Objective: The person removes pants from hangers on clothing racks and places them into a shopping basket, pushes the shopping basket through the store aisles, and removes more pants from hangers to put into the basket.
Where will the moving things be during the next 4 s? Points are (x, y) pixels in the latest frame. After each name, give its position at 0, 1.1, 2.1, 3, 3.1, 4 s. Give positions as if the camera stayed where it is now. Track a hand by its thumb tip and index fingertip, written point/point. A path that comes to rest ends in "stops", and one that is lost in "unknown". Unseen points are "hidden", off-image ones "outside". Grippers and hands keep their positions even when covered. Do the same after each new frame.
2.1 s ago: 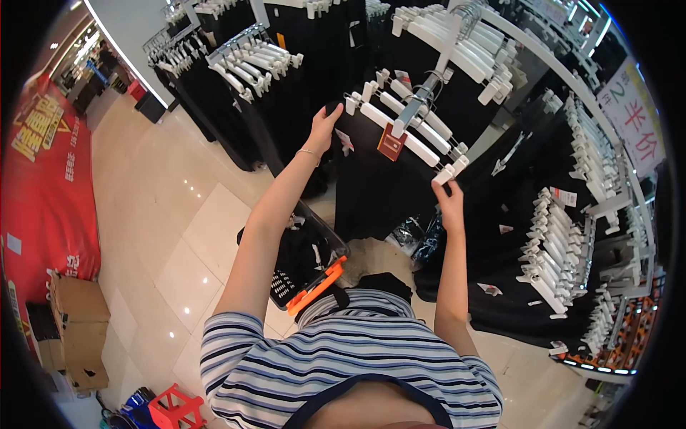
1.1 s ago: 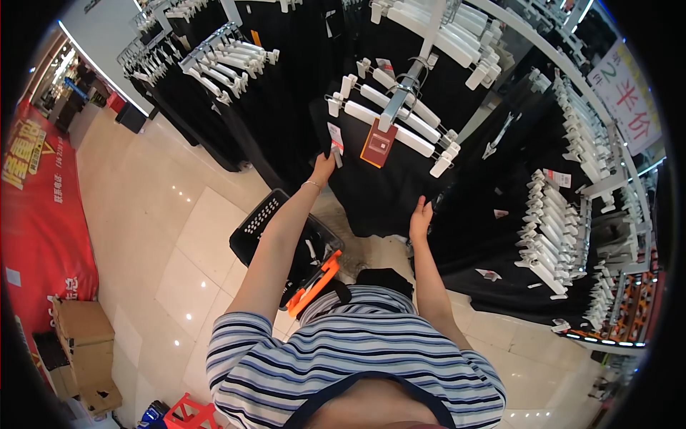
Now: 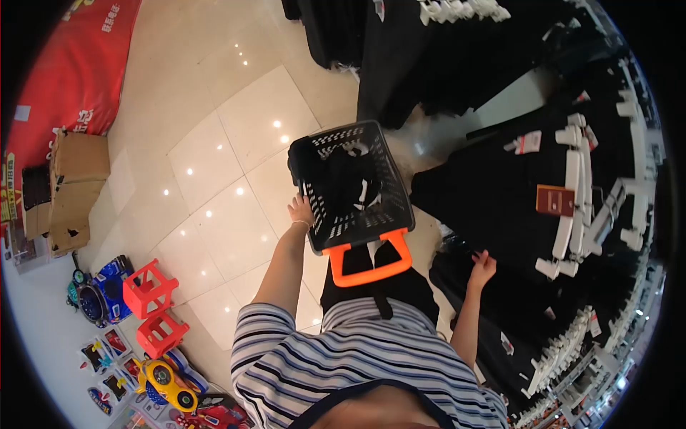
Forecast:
black pants with yellow tag on white clip hanger: (327, 182) (339, 195) (365, 241) (443, 238) (461, 244) (520, 236)
left hand: (309, 209)/(306, 195) (325, 205)/(339, 200) (345, 227)/(360, 224) (459, 313)/(474, 307) (471, 315)/(496, 307) (534, 192)/(534, 191)
right hand: (485, 250)/(483, 252) (423, 244)/(416, 241) (418, 326)/(415, 321) (462, 356)/(518, 299) (504, 326)/(524, 300) (569, 296)/(570, 288)

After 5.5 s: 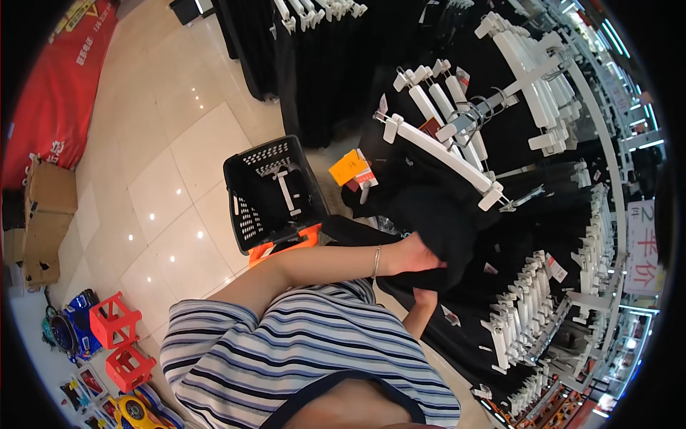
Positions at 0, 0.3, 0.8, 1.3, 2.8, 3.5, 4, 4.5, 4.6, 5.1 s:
black pants with yellow tag on white clip hanger: (429, 198) (410, 185) (394, 171) (398, 148) stops
black pants with dark red tag on white clip hanger: (270, 202) (270, 202) (270, 202) (270, 196) (253, 189) (293, 204) (397, 228) (445, 254) (444, 258) (500, 268)
left hand: (444, 234)/(463, 237) (391, 224)/(393, 220) (372, 148)/(359, 133) (301, 209)/(297, 204) (241, 180)/(254, 181) (203, 184)/(227, 161) (304, 157)/(330, 154) (358, 154)/(380, 172) (368, 145)/(385, 169) (396, 147)/(400, 155)
right hand: (415, 273)/(419, 258) (388, 253)/(400, 241) (416, 220)/(433, 206) (397, 196)/(391, 213) (310, 203)/(299, 208) (366, 267)/(339, 255) (427, 276)/(446, 243) (459, 275)/(477, 258) (452, 289)/(465, 274) (491, 300)/(497, 282)

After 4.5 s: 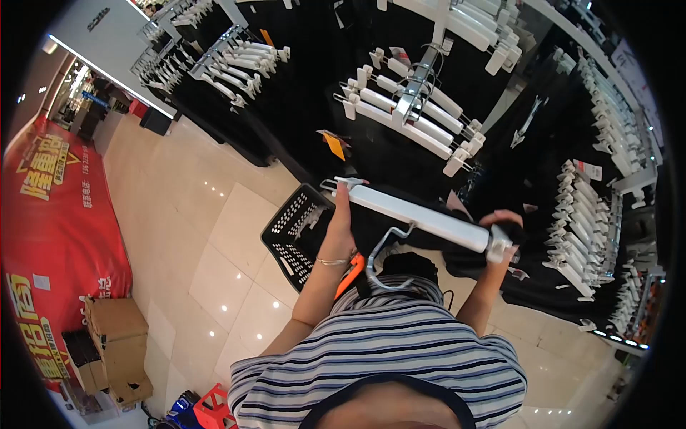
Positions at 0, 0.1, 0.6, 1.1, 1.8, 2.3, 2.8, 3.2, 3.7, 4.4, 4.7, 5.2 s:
black pants with dark red tag on white clip hanger: (413, 236) (415, 242) (460, 228) (459, 245) (328, 264) (289, 301) (365, 220) (368, 183) (370, 186) (403, 176) (402, 169) (416, 211)
left hand: (337, 181)/(366, 184) (344, 168)/(372, 178) (370, 155)/(379, 158) (415, 256)/(416, 204) (361, 258)/(361, 229) (307, 258)/(337, 224) (325, 147)/(331, 139) (322, 117)/(326, 114) (329, 126)/(333, 126) (356, 161)/(349, 157) (434, 210)/(430, 199) (449, 199)/(456, 176)
right hand: (485, 235)/(497, 209) (485, 251)/(492, 231) (529, 242)/(531, 220) (479, 249)/(494, 238) (404, 248)/(410, 230) (462, 225)/(458, 211) (463, 194)/(471, 178) (425, 188)/(436, 179) (443, 190)/(446, 186) (458, 211)/(458, 208) (454, 219)/(446, 214) (456, 215)/(447, 208)

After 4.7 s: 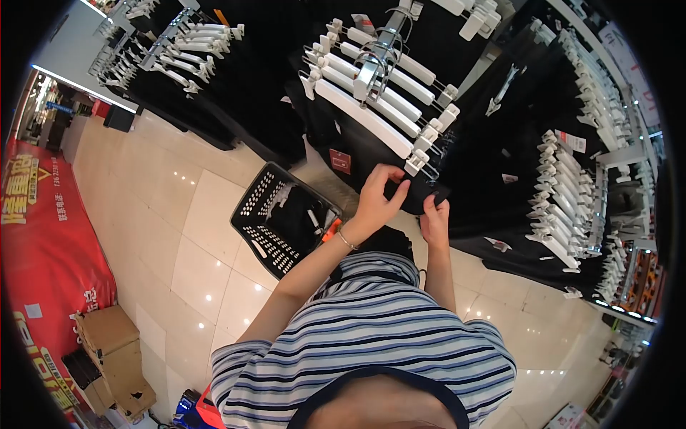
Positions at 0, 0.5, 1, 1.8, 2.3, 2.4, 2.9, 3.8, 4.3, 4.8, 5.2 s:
black pants with dark red tag on white clip hanger: (364, 150) (384, 196) (380, 191) (383, 167) (373, 170) (375, 169) (369, 172) (362, 166) stops
left hand: (407, 186)/(402, 174) (423, 176)/(430, 149) (427, 167)/(431, 151) (395, 224)/(380, 198) (366, 211)/(373, 201) (366, 213)/(374, 202) (348, 205)/(348, 189) (381, 222)/(368, 214) (377, 221)/(365, 226) (386, 236)/(375, 234) (383, 222)/(375, 212)
right hand: (430, 194)/(420, 189) (432, 190)/(420, 182) (417, 192)/(410, 186) (426, 206)/(412, 197) (392, 220)/(410, 198) (386, 216)/(408, 194) (419, 198)/(423, 198) (376, 218)/(385, 217) (383, 217)/(390, 217) (374, 240)/(383, 220) (395, 216)/(397, 208)

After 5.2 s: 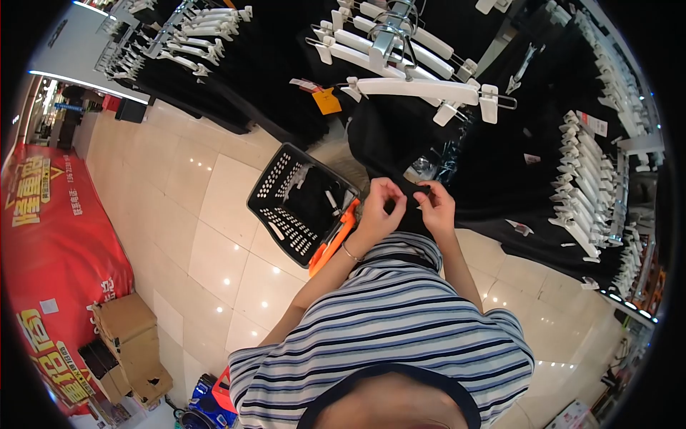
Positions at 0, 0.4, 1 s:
left hand: (404, 200)/(395, 189) (413, 193)/(412, 183) (408, 176)/(407, 166)
right hand: (416, 195)/(418, 186) (428, 184)/(431, 177) (421, 182)/(427, 173)

